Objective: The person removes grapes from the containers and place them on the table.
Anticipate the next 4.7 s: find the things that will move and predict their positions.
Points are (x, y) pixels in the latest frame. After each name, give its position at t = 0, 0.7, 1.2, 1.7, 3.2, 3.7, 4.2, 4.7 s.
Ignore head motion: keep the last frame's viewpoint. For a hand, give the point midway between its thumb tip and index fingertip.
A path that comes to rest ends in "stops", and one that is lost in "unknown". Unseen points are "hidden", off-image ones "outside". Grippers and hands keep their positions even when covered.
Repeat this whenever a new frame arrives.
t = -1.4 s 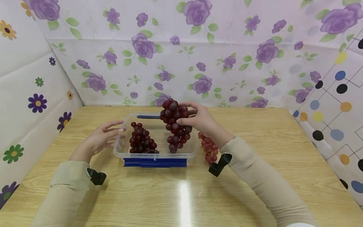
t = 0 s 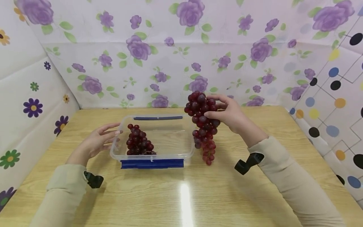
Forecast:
dark purple grape bunch: (202, 117) (219, 117) (226, 121) (230, 127) (230, 140) (227, 142) stops
right hand: (203, 105) (220, 107) (227, 111) (230, 118) (232, 130) (229, 131) stops

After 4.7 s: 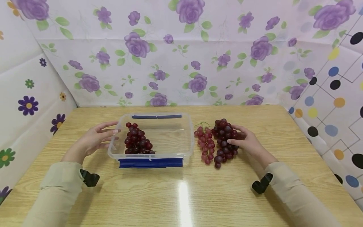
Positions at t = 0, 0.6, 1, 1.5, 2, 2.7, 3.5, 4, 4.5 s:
right hand: (226, 132) (227, 130) (227, 127) (224, 122) (215, 119) (199, 117) (181, 120) (169, 126) (160, 129)

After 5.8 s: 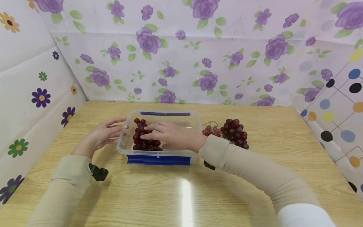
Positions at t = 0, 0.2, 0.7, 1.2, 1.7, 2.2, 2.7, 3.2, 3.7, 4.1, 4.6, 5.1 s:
dark red grape bunch: (145, 137) (145, 137) (145, 137) (145, 137) (145, 137) (145, 137) (145, 136) (146, 137) (148, 137) (150, 137) (153, 137) (156, 135)
right hand: (150, 142) (150, 144) (150, 144) (147, 145) (146, 146) (146, 146) (148, 146) (150, 145) (151, 144) (153, 141) (156, 135) (158, 130)

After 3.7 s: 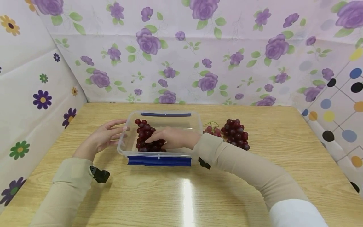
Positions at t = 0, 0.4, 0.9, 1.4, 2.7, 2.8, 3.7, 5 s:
dark red grape bunch: (148, 138) (150, 138) (153, 137) (156, 136) (166, 130) (167, 130) (175, 126) (197, 115)
right hand: (152, 145) (153, 142) (156, 135) (159, 131) (167, 126) (168, 125) (178, 120) (202, 108)

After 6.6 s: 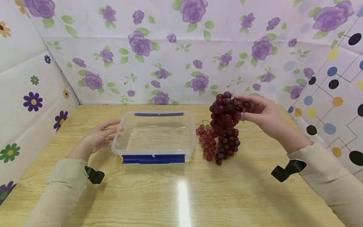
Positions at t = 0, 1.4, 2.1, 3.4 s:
dark red grape bunch: (227, 114) (258, 143) (259, 146) (252, 139)
right hand: (232, 105) (266, 134) (264, 133) (252, 124)

